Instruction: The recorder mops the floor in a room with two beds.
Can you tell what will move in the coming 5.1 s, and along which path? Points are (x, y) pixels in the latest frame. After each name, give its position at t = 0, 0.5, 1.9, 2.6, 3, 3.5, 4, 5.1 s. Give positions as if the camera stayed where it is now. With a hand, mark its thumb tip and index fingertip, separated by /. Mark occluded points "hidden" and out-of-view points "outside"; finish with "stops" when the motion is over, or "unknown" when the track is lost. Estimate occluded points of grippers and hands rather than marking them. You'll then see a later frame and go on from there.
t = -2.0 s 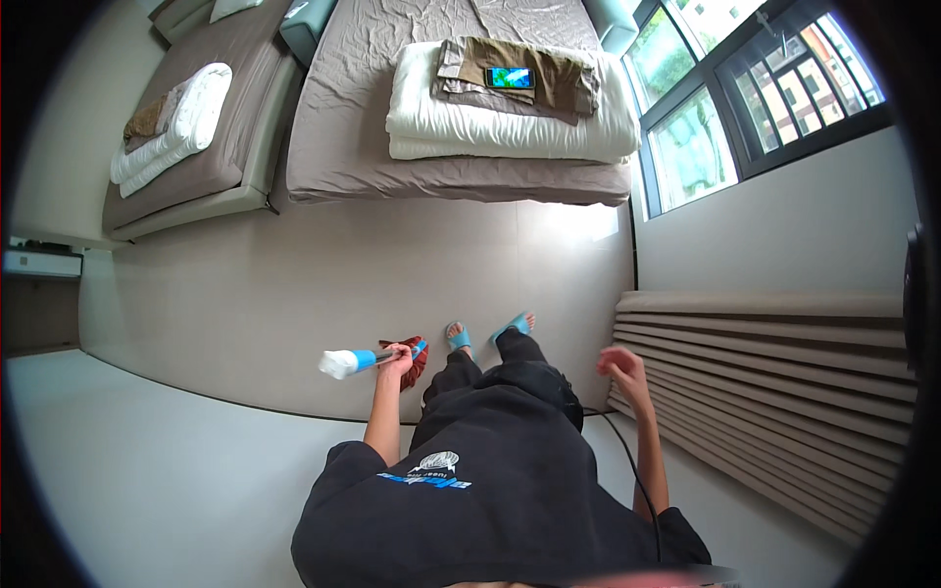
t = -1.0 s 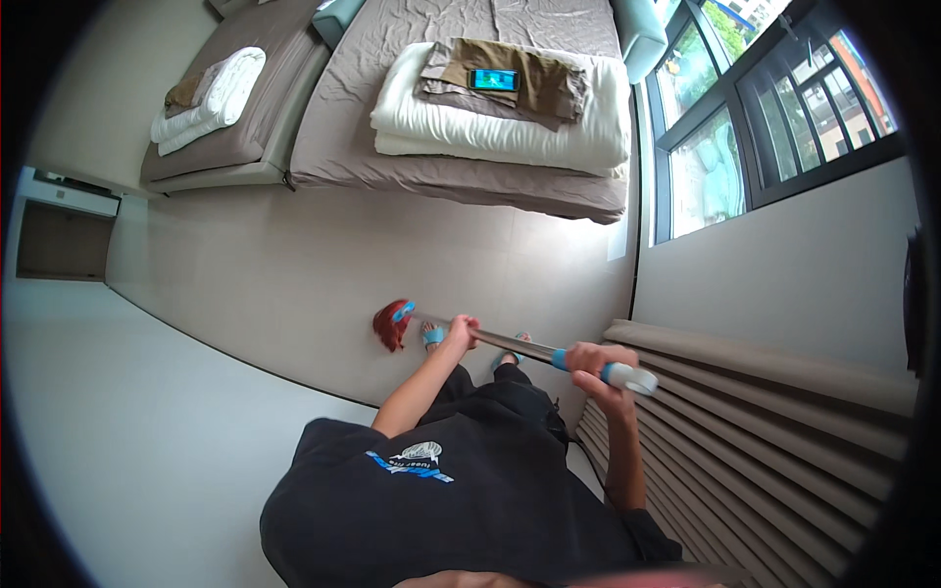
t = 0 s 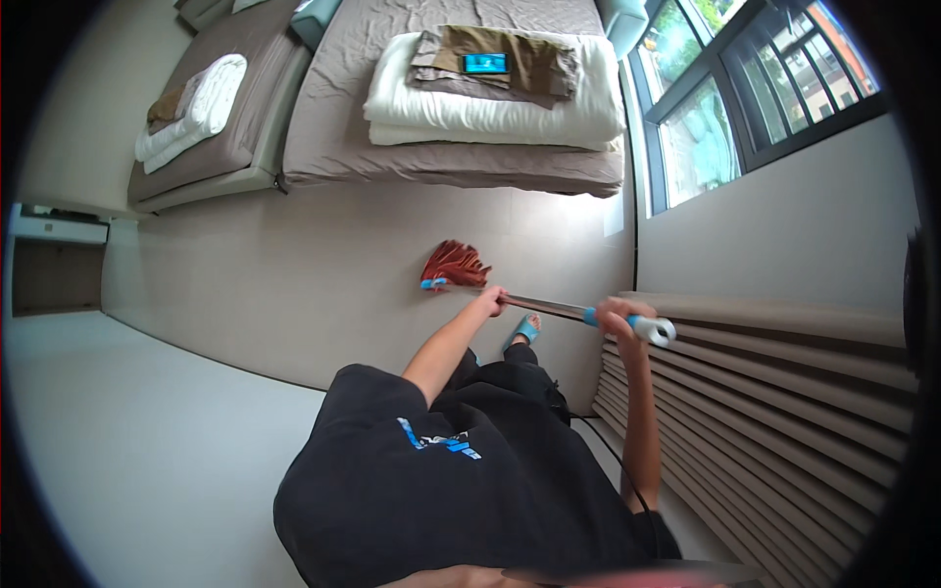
red string mop with metal handle: (512, 300) (366, 351) (348, 213) (281, 313) (249, 240) (239, 153) (238, 198) (241, 269)
left hand: (499, 290)/(493, 292) (379, 352)/(374, 357) (369, 221)/(361, 226) (318, 322)/(315, 324) (287, 245)/(283, 250) (270, 162)/(263, 167) (268, 216)/(268, 214) (277, 278)/(272, 277)
right hand: (607, 317)/(615, 330) (336, 332)/(347, 334) (334, 197)/(352, 193) (227, 267)/(230, 270) (192, 243)/(198, 237) (188, 145)/(196, 138) (198, 173)/(205, 173) (213, 265)/(220, 274)

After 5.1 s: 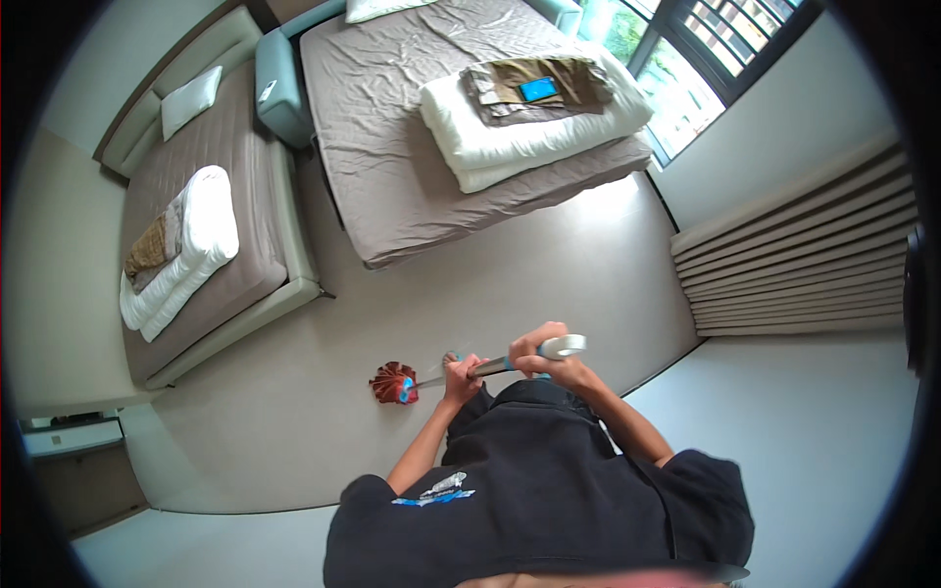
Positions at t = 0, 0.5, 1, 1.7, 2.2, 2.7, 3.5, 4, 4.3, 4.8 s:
red string mop with metal handle: (479, 370) (690, 361) (714, 335) (701, 277) (650, 256) (741, 223) (743, 126) (696, 46) (671, 57) (697, 95)
left hand: (487, 366)/(478, 369) (676, 356)/(661, 353) (702, 344)/(696, 337) (685, 299)/(679, 293) (627, 276)/(623, 276) (714, 243)/(713, 239) (738, 157)/(731, 157) (693, 67)/(688, 69) (665, 70)/(659, 67) (681, 112)/(681, 107)
right hand: (519, 363)/(535, 368) (744, 412)/(747, 418) (714, 360)/(723, 366) (762, 276)/(764, 286) (708, 231)/(713, 240) (787, 217)/(792, 225) (764, 98)/(771, 105) (722, 34)/(729, 37) (693, 56)/(699, 59) (723, 92)/(729, 94)

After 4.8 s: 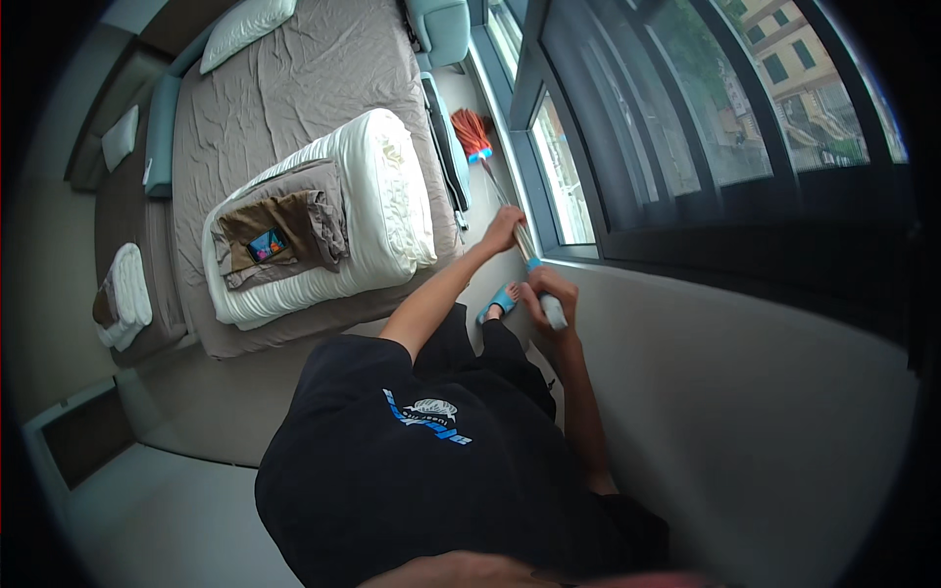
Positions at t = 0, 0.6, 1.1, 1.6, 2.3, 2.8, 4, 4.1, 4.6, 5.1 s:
red string mop with metal handle: (520, 235) (484, 358) (460, 425) (455, 475) (363, 467) (283, 448) (277, 442) (277, 453) (295, 486) (369, 523)
left hand: (520, 232)/(519, 225) (504, 338)/(502, 335) (483, 394)/(483, 391) (472, 445)/(475, 439) (386, 452)/(385, 443) (304, 435)/(301, 434) (296, 430)/(296, 430) (297, 439)/(296, 438) (315, 471)/(309, 471) (392, 496)/(382, 495)
right hand: (525, 285)/(536, 295) (458, 430)/(464, 442) (435, 495)/(442, 506) (440, 535)/(446, 543) (369, 507)/(377, 514) (268, 459)/(274, 459) (253, 469)/(259, 465) (257, 476)/(263, 472) (283, 508)/(294, 509) (364, 561)/(382, 565)

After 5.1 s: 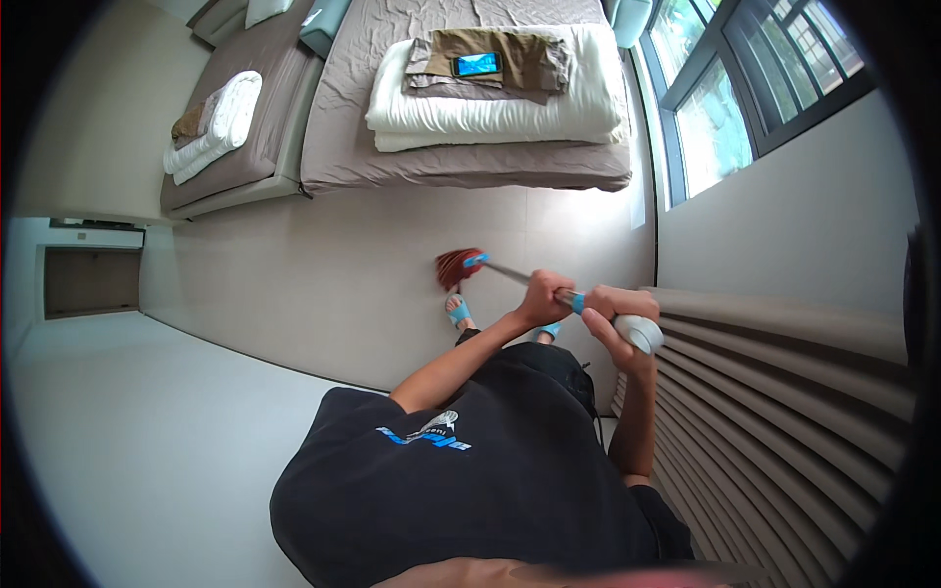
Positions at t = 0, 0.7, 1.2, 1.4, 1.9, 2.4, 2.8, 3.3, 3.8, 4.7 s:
red string mop with metal handle: (562, 295) (583, 290) (451, 309) (380, 321) (268, 336) (248, 309) (271, 288) (276, 305) (283, 303) (391, 252)
left hand: (573, 297)/(558, 294) (598, 323)/(583, 320) (428, 330)/(415, 332) (354, 344)/(344, 347) (259, 357)/(251, 368) (221, 304)/(225, 320) (257, 289)/(256, 300) (265, 318)/(260, 327) (286, 322)/(280, 328) (373, 262)/(376, 258)
right hand: (584, 312)/(609, 327) (581, 279)/(574, 290) (469, 281)/(475, 285) (399, 292)/(408, 296) (276, 321)/(282, 323) (267, 333)/(270, 313) (278, 312)/(280, 308) (289, 331)/(295, 327) (305, 331)/(303, 322) (387, 265)/(400, 266)

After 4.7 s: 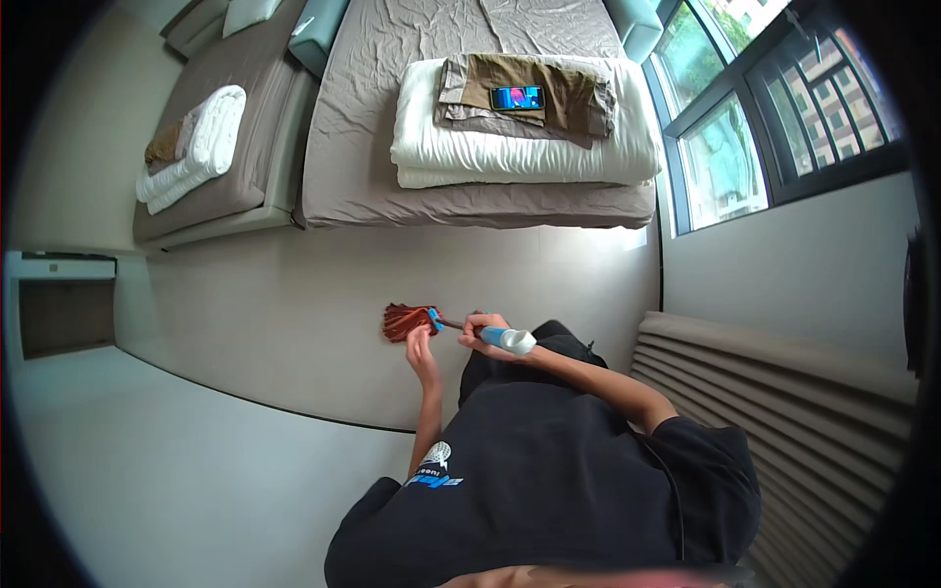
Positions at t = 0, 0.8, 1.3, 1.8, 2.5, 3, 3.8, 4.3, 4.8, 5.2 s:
red string mop with metal handle: (462, 326) (547, 339) (613, 352) (604, 399) (561, 460) (479, 390) (405, 350) (423, 365) (599, 405) (667, 434)
left hand: (435, 335)/(433, 328) (504, 328)/(507, 335) (578, 333)/(580, 333) (561, 368)/(559, 373) (534, 435)/(535, 435) (452, 489)/(455, 493) (416, 334)/(412, 341) (424, 340)/(426, 347) (582, 366)/(584, 370) (656, 407)/(654, 411)
right hand: (459, 342)/(473, 341) (632, 379)/(641, 363) (668, 415)/(679, 401) (684, 461)/(693, 449) (585, 507)/(589, 491) (475, 433)/(495, 415) (400, 410)/(417, 405) (437, 429)/(455, 429) (680, 488)/(678, 494) (727, 513)/(716, 519)

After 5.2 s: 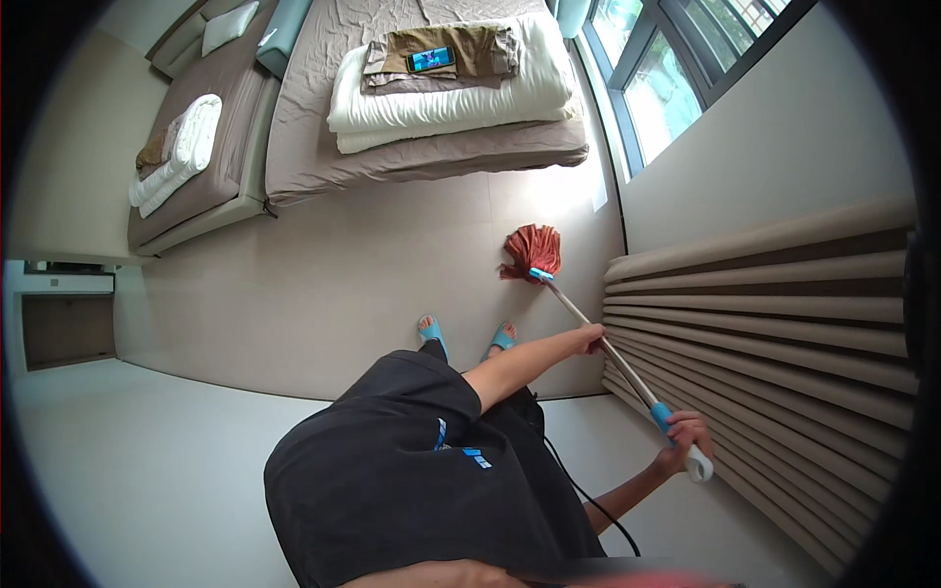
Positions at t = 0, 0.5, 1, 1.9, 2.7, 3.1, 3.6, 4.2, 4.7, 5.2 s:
red string mop with metal handle: (606, 345) (494, 322) (328, 380) (400, 334) (599, 325) (452, 336) (329, 375) (291, 373) (262, 308) (250, 249)
left hand: (606, 333)/(603, 336) (500, 316)/(501, 319) (345, 366)/(345, 370) (406, 312)/(407, 315) (598, 314)/(600, 313) (471, 322)/(470, 323) (352, 361)/(352, 362) (326, 368)/(328, 371) (273, 328)/(276, 331) (281, 257)/(282, 261)
right hand: (688, 427)/(677, 439) (600, 339)/(591, 350) (304, 396)/(306, 395) (436, 377)/(451, 376) (708, 395)/(697, 407) (534, 320)/(529, 331) (305, 384)/(310, 382) (255, 389)/(259, 376) (207, 307)/(220, 303) (192, 240)/(204, 239)

